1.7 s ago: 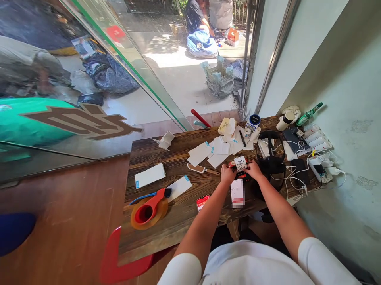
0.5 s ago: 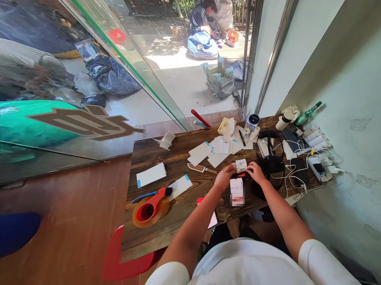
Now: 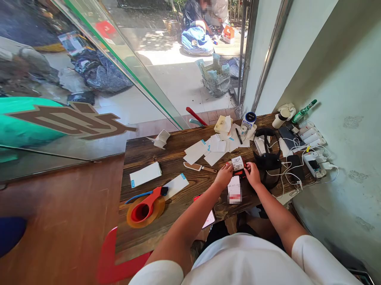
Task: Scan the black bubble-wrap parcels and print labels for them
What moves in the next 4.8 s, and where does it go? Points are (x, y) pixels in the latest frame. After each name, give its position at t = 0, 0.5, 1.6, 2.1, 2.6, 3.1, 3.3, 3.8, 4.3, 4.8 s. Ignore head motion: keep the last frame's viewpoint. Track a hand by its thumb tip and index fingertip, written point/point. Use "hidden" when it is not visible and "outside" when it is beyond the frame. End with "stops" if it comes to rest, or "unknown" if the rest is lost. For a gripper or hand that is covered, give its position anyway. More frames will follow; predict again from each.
smartphone with red-topped app screen: (207, 217) (207, 217) (207, 211) (205, 211) (205, 211) (203, 220) (198, 211) stops
left hand: (230, 174)/(237, 171) (227, 174)/(235, 169) (201, 210)/(200, 201) (213, 209)/(188, 211) (212, 210)/(191, 212) (215, 194)/(206, 189) (227, 173)/(226, 166) (228, 171)/(229, 164) (232, 166)/(229, 163) (231, 166)/(231, 164)
right hand: (244, 170)/(243, 167) (226, 200)/(238, 186) (227, 198)/(236, 187) (226, 197)/(239, 185) (226, 197)/(239, 185) (243, 177)/(245, 170) (242, 162)/(244, 161) (242, 161)/(244, 159) (240, 163)/(242, 161) (241, 168)/(243, 168)

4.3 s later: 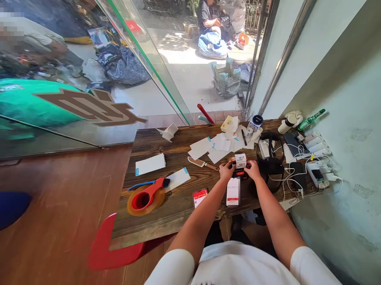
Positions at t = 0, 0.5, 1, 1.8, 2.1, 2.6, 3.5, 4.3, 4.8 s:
left hand: (234, 167)/(231, 163) (233, 166)/(233, 165) (230, 165)/(229, 158) (231, 172)/(237, 169) (229, 174)/(236, 169) (228, 173)/(236, 169) stops
right hand: (243, 165)/(244, 164) (243, 170)/(244, 170) (244, 170)/(245, 170) (250, 172)/(246, 162) (237, 190)/(242, 181) (225, 199)/(236, 190) stops

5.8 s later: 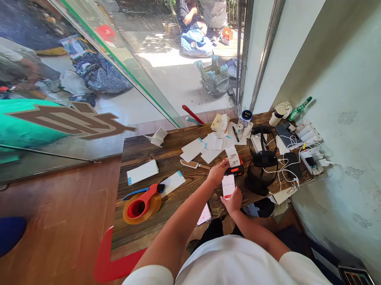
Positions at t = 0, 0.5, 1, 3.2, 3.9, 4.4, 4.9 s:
smartphone with red-topped app screen: (204, 214) (204, 214) (204, 214) (204, 214) (142, 265) hidden hidden
left hand: (221, 173)/(232, 166) (221, 173)/(232, 166) (233, 161)/(233, 158) unknown
right hand: (223, 197)/(233, 186) (223, 197)/(233, 186) (223, 198)/(233, 186) (225, 188)/(237, 181) outside/(130, 266) unknown

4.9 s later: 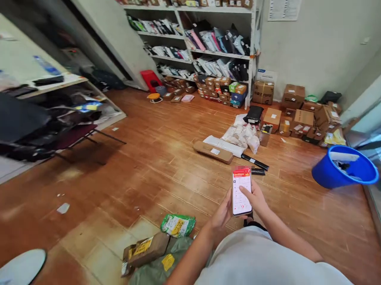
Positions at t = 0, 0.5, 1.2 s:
smartphone with red-topped app screen: (242, 192) (204, 151) (184, 131)
left hand: (232, 192)/(244, 185) (193, 149)/(205, 148) (179, 125)/(186, 135)
right hand: (239, 188)/(240, 183) (203, 143)/(205, 149) (184, 125)/(186, 129)

